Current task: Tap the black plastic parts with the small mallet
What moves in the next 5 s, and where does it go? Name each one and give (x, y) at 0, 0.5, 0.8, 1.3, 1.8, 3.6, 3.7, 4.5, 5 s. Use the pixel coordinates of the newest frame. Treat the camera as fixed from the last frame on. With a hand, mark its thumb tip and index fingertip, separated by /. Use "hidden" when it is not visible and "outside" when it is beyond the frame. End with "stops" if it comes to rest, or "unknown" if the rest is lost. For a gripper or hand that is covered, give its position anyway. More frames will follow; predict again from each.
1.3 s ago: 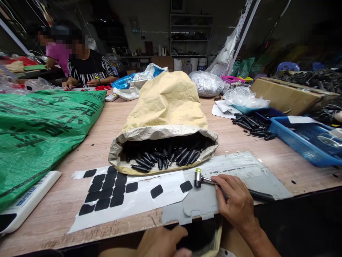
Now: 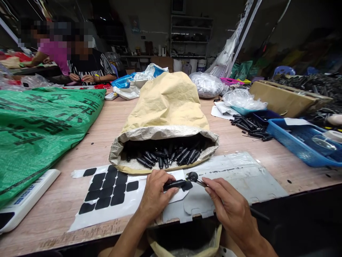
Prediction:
small mallet with black handle: (224, 196) (216, 199) (220, 198) (235, 183) stops
black plastic part: (144, 163) (144, 163) (144, 163) (144, 163) (144, 163) (144, 163) (144, 163) (148, 168) (172, 183)
left hand: (177, 188)/(176, 183) (176, 189)/(175, 185) (176, 188)/(175, 184) (174, 179)/(175, 186) (174, 179)/(173, 189) unknown
right hand: (212, 190)/(203, 178) (202, 192)/(189, 181) (207, 190)/(197, 179) (221, 180)/(216, 174) stops

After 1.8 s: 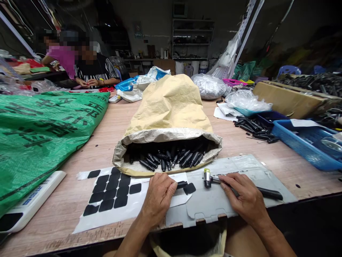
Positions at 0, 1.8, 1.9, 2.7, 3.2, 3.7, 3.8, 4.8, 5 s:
small mallet with black handle: (240, 186) (241, 187) (241, 187) (241, 187) (242, 187) (218, 202) (212, 203) (243, 185) (243, 185)
black plastic part: (147, 166) (147, 166) (147, 166) (150, 171) (174, 186) (175, 187) (172, 187) (174, 188) (176, 188)

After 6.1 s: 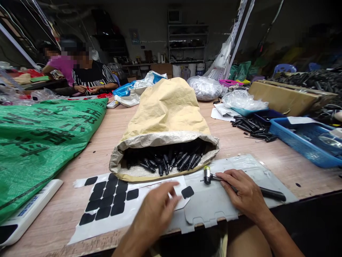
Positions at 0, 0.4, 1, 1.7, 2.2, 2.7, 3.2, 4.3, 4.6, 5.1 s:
small mallet with black handle: (242, 186) (242, 186) (242, 185) (245, 190) (216, 203) (218, 204) (251, 197) (254, 196) stops
black plastic part: (149, 164) (157, 164) (171, 192) (172, 191) (171, 192) (171, 192) (171, 192) (170, 191) (170, 188) outside
left hand: (179, 198)/(182, 189) (162, 163)/(160, 160) (167, 194)/(168, 191) (173, 194)/(174, 191) (173, 195)/(174, 192) (173, 195)/(175, 192) (169, 196)/(172, 190) (171, 195)/(172, 189) (170, 188)/(173, 189) outside
right hand: (224, 181)/(217, 175) (224, 181)/(217, 174) (225, 182)/(217, 174) (225, 181)/(216, 172) (202, 196)/(186, 185) (201, 197)/(186, 184) (227, 186)/(219, 176) (229, 183)/(223, 175) stops

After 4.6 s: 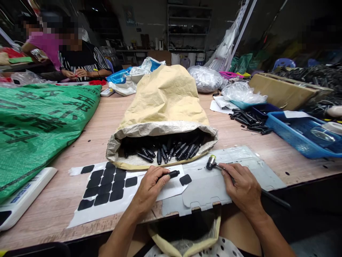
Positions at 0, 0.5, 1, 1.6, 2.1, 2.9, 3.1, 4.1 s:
small mallet with black handle: (248, 183) (249, 184) (250, 184) (250, 183) (249, 183) (249, 183) (249, 183) (217, 193)
black plastic part: (168, 176) (197, 247) hidden hidden hidden hidden hidden hidden
black plastic part: (145, 157) (145, 157) (145, 157) (143, 160) (170, 176) (170, 178) stops
left hand: (169, 176)/(171, 177) (194, 250)/(196, 247) (181, 216)/(186, 209) (145, 162)/(146, 159) (171, 178)/(173, 174) (171, 180)/(172, 177) stops
right hand: (225, 171)/(220, 164) (225, 172)/(220, 164) (224, 172)/(221, 164) (225, 172)/(220, 164) (224, 172)/(220, 164) (224, 172)/(220, 164) (224, 172)/(220, 164) (203, 183)/(192, 170)

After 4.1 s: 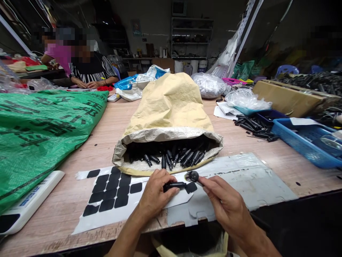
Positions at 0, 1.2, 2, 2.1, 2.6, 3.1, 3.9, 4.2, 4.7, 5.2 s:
small mallet with black handle: (227, 203) (251, 191) (249, 190) (249, 190) (250, 190) (251, 190) (251, 191) (251, 191) (219, 200) (222, 203)
black plastic part: (175, 186) (175, 183) (179, 187) (180, 188) (203, 232) hidden hidden hidden hidden hidden
black plastic part: (164, 162) (164, 162) (164, 162) (164, 162) (164, 162) (164, 162) (168, 172) (175, 184) stops
left hand: (178, 188)/(178, 185) (176, 181)/(178, 183) (175, 183)/(176, 190) (175, 183)/(175, 193) (198, 232)/(200, 233) outside/(196, 249) (171, 176)/(172, 173) (179, 188)/(179, 183) (178, 188)/(177, 186) (178, 188)/(178, 186)
right hand: (210, 191)/(199, 178) (227, 181)/(220, 173) (180, 188)/(183, 192) (179, 189)/(183, 193) (225, 176)/(225, 171) (224, 179)/(225, 175) (225, 180)/(225, 175) (225, 179)/(225, 177) (199, 189)/(188, 175) (201, 191)/(189, 177)

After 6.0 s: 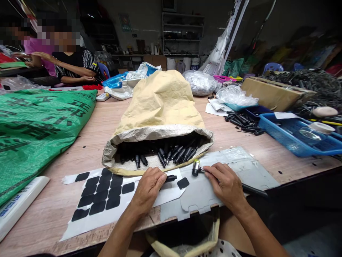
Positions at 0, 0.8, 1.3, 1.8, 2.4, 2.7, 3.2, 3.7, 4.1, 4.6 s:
small mallet with black handle: (229, 181) (229, 180) (229, 180) (230, 180) (229, 181) (213, 189) (211, 193) (233, 183) (237, 175) (238, 175)
black plastic part: (144, 160) (144, 160) (145, 158) (170, 180) (169, 181) (167, 182) (167, 181) (167, 181) (168, 178) (191, 233)
right hand: (209, 172)/(204, 168) (208, 173)/(204, 168) (208, 173)/(204, 168) (208, 173)/(204, 168) (209, 173)/(204, 168) (197, 179)/(187, 170) (191, 184)/(181, 174) (212, 174)/(204, 168) (217, 169)/(211, 164) (217, 170)/(212, 164)

